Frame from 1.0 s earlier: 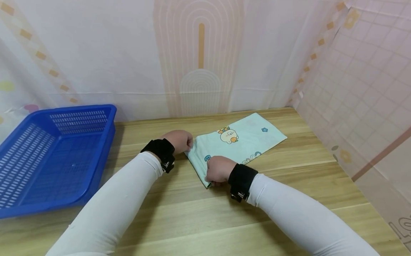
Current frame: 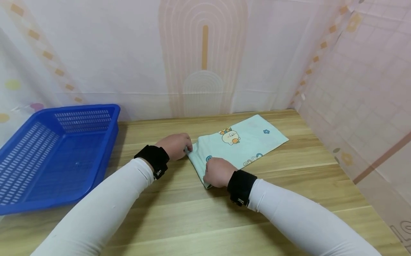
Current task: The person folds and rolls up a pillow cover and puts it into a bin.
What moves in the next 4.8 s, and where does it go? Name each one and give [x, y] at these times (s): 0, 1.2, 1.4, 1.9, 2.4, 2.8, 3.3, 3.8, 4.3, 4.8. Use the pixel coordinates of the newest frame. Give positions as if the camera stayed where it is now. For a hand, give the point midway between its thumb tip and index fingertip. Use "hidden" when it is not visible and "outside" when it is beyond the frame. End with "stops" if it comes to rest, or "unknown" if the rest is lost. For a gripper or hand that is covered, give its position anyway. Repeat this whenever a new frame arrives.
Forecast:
right hand: [200, 178] [200, 181] [200, 180] [203, 178] [204, 179] [205, 179] [200, 180] [200, 179] [205, 177] [209, 176]

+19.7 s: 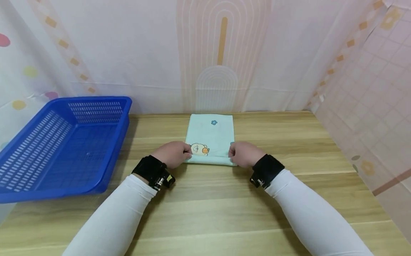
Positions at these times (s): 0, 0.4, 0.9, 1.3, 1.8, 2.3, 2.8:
left hand: [182, 157] [186, 156] [185, 165] [185, 159] [188, 160] [193, 155] [194, 152]
right hand: [222, 159] [223, 160] [219, 161] [215, 162] [215, 160] [215, 155] [214, 152]

